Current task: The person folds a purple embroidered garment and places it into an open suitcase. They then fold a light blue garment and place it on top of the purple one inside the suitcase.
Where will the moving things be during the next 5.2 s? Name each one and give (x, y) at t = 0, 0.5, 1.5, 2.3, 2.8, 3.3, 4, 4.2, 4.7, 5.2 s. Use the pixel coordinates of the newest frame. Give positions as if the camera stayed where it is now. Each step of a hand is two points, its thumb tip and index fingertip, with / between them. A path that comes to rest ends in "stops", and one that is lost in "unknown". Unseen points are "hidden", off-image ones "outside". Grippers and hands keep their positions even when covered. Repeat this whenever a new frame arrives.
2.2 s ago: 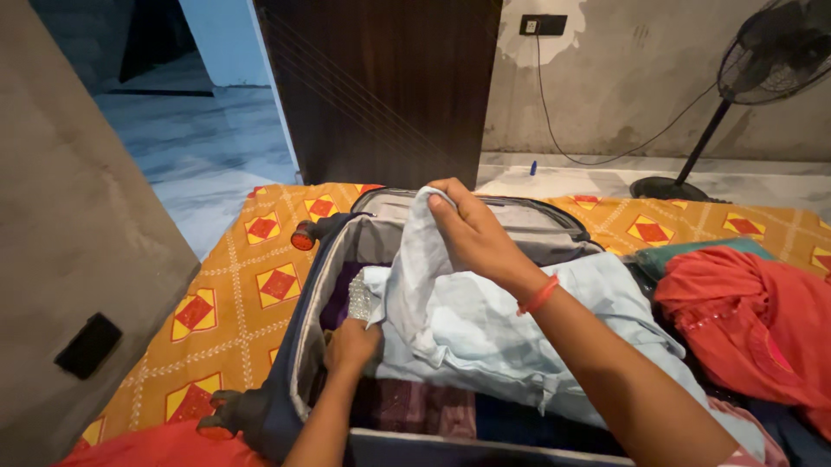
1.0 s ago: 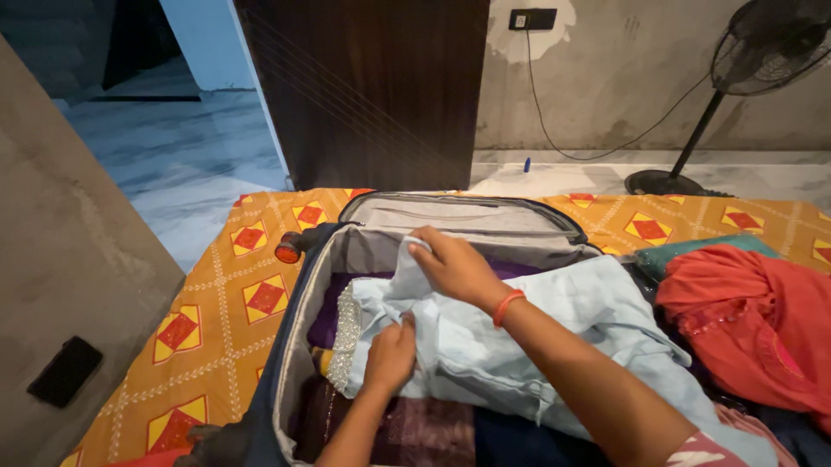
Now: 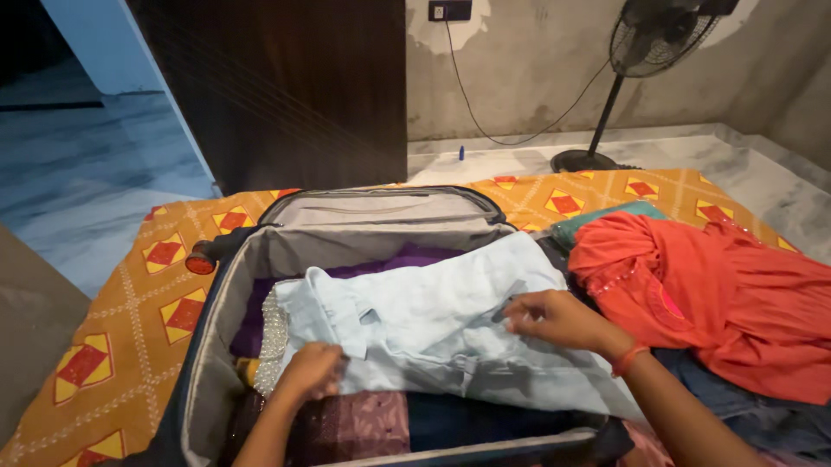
light blue shirt with beaded collar: (435, 324) (444, 329) (462, 313) (452, 309) (449, 310) (443, 306) (458, 307) (460, 311) (443, 313) (451, 313)
left hand: (339, 348)/(341, 362) (424, 383)/(427, 345) (407, 318)/(404, 311) (405, 299)/(398, 300) (394, 312)/(397, 300) (474, 363)/(455, 335) (432, 361)/(420, 351) (430, 364)/(415, 359) (436, 344)/(417, 330) (312, 332)/(300, 325)
right hand: (512, 328)/(508, 321) (570, 402)/(553, 368) (611, 260)/(610, 264) (578, 232)/(584, 235) (591, 240)/(591, 253) (614, 319)/(611, 328) (645, 254)/(674, 252) (650, 271)/(672, 272) (572, 282)/(584, 274) (366, 327)/(375, 325)

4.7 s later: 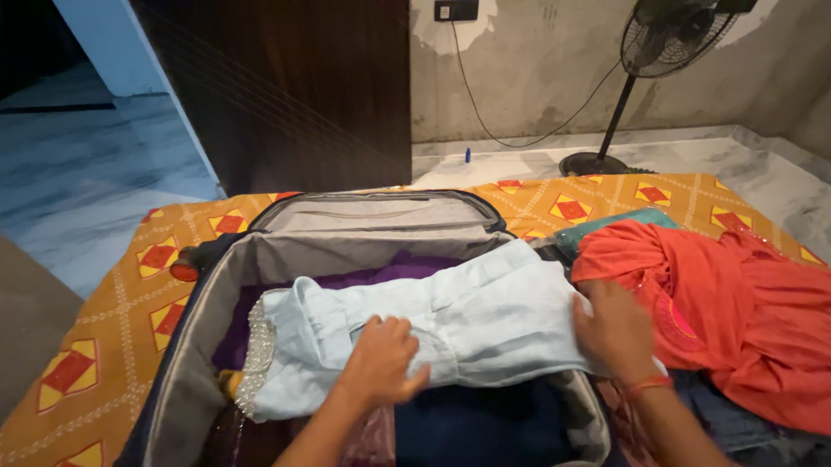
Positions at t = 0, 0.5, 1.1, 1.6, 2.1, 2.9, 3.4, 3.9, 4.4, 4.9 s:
light blue shirt with beaded collar: (435, 331) (444, 331) (435, 332) (404, 335) (412, 338) (421, 329) (429, 333) (426, 331) (426, 334) (439, 336)
left hand: (426, 365)/(407, 349) (297, 348)/(285, 340) (268, 356)/(265, 352) (345, 383)/(350, 381) (358, 336)/(361, 340) (347, 373)/(325, 351) (327, 355)/(318, 362) (363, 362)/(338, 326) (356, 367)/(330, 327) (380, 372)/(345, 329)
right hand: (576, 300)/(589, 291) (352, 346)/(363, 342) (324, 343)/(334, 334) (310, 226)/(309, 222) (311, 307)/(308, 300) (470, 315)/(459, 318) (477, 334)/(468, 325) (428, 349)/(432, 307) (429, 351)/(433, 312) (551, 314)/(555, 305)

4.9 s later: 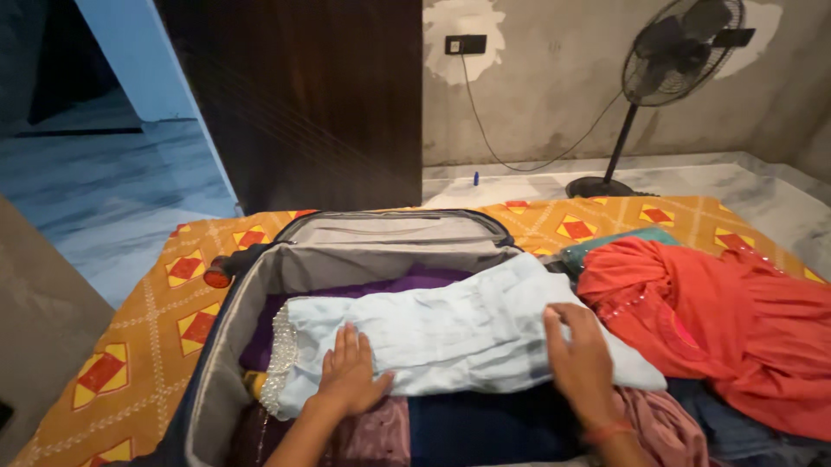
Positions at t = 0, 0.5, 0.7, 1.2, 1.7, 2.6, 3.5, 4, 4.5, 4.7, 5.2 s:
light blue shirt with beaded collar: (448, 337) (442, 342) (443, 341) (435, 336) (443, 330) (395, 339) (394, 343) (391, 346) (392, 348) (394, 346) (373, 337)
left hand: (392, 373)/(359, 332) (518, 353)/(487, 311) (555, 345)/(523, 302) (567, 333)/(534, 294) (536, 293)/(521, 276) (437, 320)/(432, 309) (473, 346)/(458, 308) (447, 346)/(431, 314) (443, 345)/(427, 314) (440, 342)/(425, 314) (403, 308)/(404, 289)
right hand: (551, 315)/(555, 308) (605, 394)/(596, 386) (596, 362)/(582, 364) (604, 289)/(572, 283) (554, 276)/(558, 262) (437, 364)/(444, 315) (456, 353)/(448, 320) (463, 341)/(505, 309) (478, 329)/(477, 335) (472, 325)/(470, 324) (427, 310)/(421, 300)

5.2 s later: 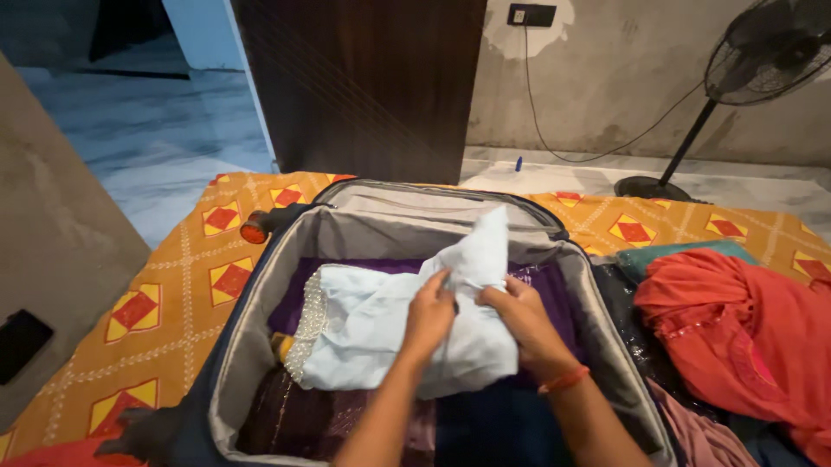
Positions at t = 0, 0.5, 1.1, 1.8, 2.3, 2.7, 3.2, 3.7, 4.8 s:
light blue shirt with beaded collar: (415, 318) (378, 301) (357, 322) (361, 325) (349, 320) (328, 323) (330, 309) (377, 266) (389, 309)
left hand: (450, 291)/(452, 271) (372, 268)/(371, 281) (316, 299)/(314, 297) (313, 303)/(303, 299) (403, 369)/(382, 301) (390, 314)/(357, 294) (327, 286)/(314, 270) (353, 252)/(350, 230) (331, 284)/(351, 288)
right hand: (481, 298)/(474, 286) (363, 303)/(375, 285) (395, 295)/(408, 287) (387, 311)/(395, 323) (395, 309)/(392, 311) (413, 286)/(374, 301) (421, 279)/(374, 290) (495, 274)/(459, 271) (444, 277)/(424, 277)

